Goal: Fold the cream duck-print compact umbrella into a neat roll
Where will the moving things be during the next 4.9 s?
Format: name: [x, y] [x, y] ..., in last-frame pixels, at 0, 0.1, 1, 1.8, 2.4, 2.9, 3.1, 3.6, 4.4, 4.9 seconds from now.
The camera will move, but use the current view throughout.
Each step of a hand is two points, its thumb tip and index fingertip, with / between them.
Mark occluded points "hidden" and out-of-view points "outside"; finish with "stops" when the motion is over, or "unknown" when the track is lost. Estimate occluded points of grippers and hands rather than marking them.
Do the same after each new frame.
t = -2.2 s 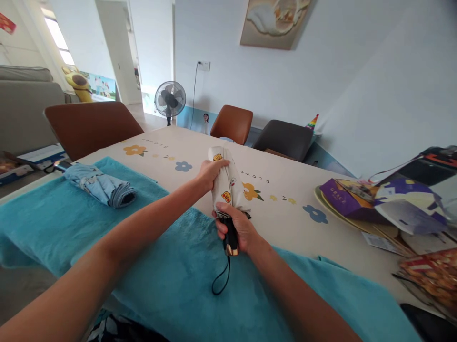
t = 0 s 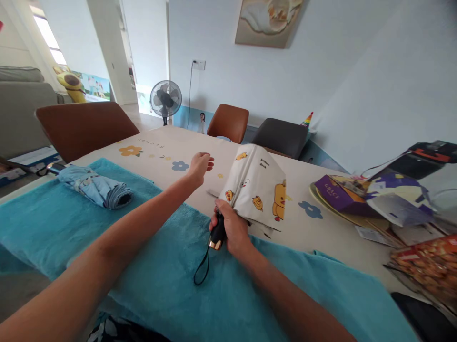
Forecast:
cream duck-print compact umbrella: [243, 193] [241, 200] [237, 207] [238, 194] [235, 194] [234, 197] [232, 198] [229, 193] [229, 188] [222, 193]
left hand: [212, 155]/[214, 155] [227, 162]/[228, 160] [247, 194]/[245, 196] [217, 160]/[227, 149] [198, 173]/[202, 174] [240, 190]/[243, 182] [235, 182]/[229, 166] [233, 165]/[239, 172] [229, 157]/[238, 163] [216, 142]/[226, 149]
right hand: [217, 200]/[216, 211] [218, 200]/[217, 210] [215, 207]/[215, 210] [237, 189]/[225, 205] [224, 199]/[226, 205] [219, 203]/[220, 209] [215, 206]/[215, 213] [211, 212]/[213, 222] [213, 205]/[206, 210] [205, 219]/[204, 227]

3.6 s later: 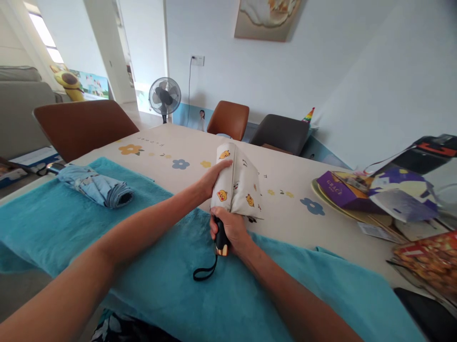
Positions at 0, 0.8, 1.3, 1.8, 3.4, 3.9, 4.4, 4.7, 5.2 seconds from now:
cream duck-print compact umbrella: [230, 191] [231, 186] [223, 191] [222, 193] [235, 197] [234, 197] [238, 202] [237, 196] [233, 196]
left hand: [234, 162]/[241, 170] [230, 154]/[239, 160] [216, 140]/[227, 147] [205, 137]/[205, 138] [269, 225]/[266, 223] [269, 214]/[269, 214] [258, 180]/[268, 176] [226, 158]/[234, 155] [205, 161]/[212, 164]
right hand: [212, 210]/[214, 220] [215, 203]/[208, 208] [206, 217]/[205, 225] [205, 215]/[206, 224] unknown

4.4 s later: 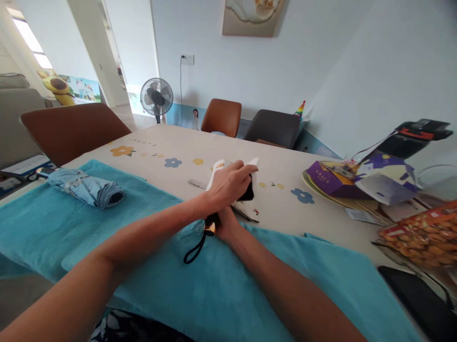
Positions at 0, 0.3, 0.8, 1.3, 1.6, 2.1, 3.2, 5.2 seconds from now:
cream duck-print compact umbrella: [227, 195] [225, 189] [222, 189] [222, 190] [222, 190] [221, 190] [220, 191] [206, 186]
left hand: [244, 172]/[254, 168] [211, 152]/[220, 149] [193, 157]/[201, 159] [186, 162]/[194, 168] [185, 164]/[192, 170] [185, 179]/[188, 185] [220, 177]/[212, 161] unknown

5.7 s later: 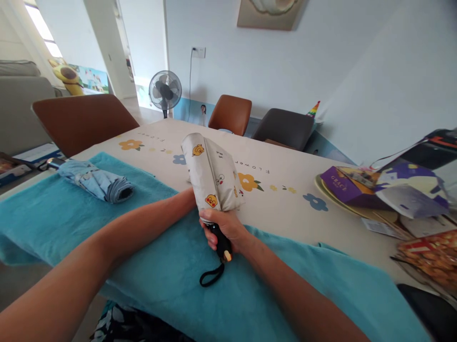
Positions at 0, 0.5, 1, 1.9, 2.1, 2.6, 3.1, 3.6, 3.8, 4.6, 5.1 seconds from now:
cream duck-print compact umbrella: [211, 186] [224, 184] [231, 186] [219, 188] [220, 189] [242, 191] [244, 197] [237, 189] stops
right hand: [199, 212]/[204, 224] [210, 204]/[213, 215] [214, 199]/[215, 211] [204, 202]/[200, 210] [206, 200]/[196, 206] [222, 194]/[223, 199] [229, 190]/[229, 191] [218, 195]/[219, 200] [218, 195]/[220, 199] [233, 189]/[220, 199] [225, 192]/[221, 200]

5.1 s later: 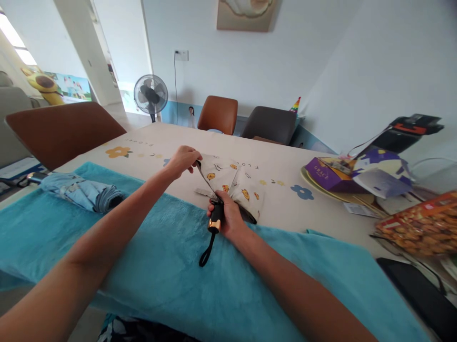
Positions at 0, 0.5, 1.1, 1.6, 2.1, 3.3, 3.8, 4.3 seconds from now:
cream duck-print compact umbrella: [226, 189] [226, 188] [225, 189] [225, 187] [224, 190] [223, 182] [239, 191] [244, 195]
left hand: [200, 158]/[201, 161] [196, 163]/[201, 158] [186, 179]/[192, 176] [209, 166]/[214, 162] [228, 176]/[232, 168] [222, 163]/[227, 168] [242, 195]/[242, 175] [248, 187]/[256, 187]
right hand: [216, 191]/[213, 199] [217, 190]/[214, 198] [214, 192]/[215, 199] [213, 193]/[214, 198] [209, 195]/[209, 200] [200, 200]/[194, 205] unknown

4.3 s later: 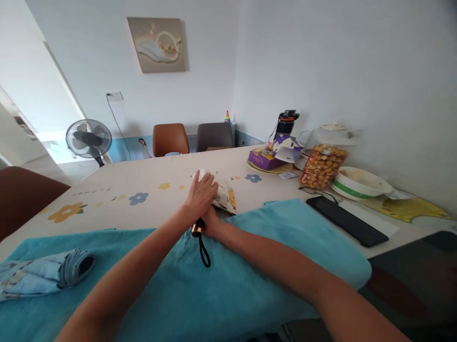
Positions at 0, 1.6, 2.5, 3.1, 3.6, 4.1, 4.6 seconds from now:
cream duck-print compact umbrella: [211, 198] [204, 188] [204, 189] [198, 188] [217, 182] [210, 198] [210, 195]
left hand: [211, 190]/[218, 188] [172, 196]/[177, 187] [202, 173]/[198, 171] [194, 169]/[199, 172] [207, 176]/[199, 166] [212, 197]/[216, 187] [186, 179]/[188, 172]

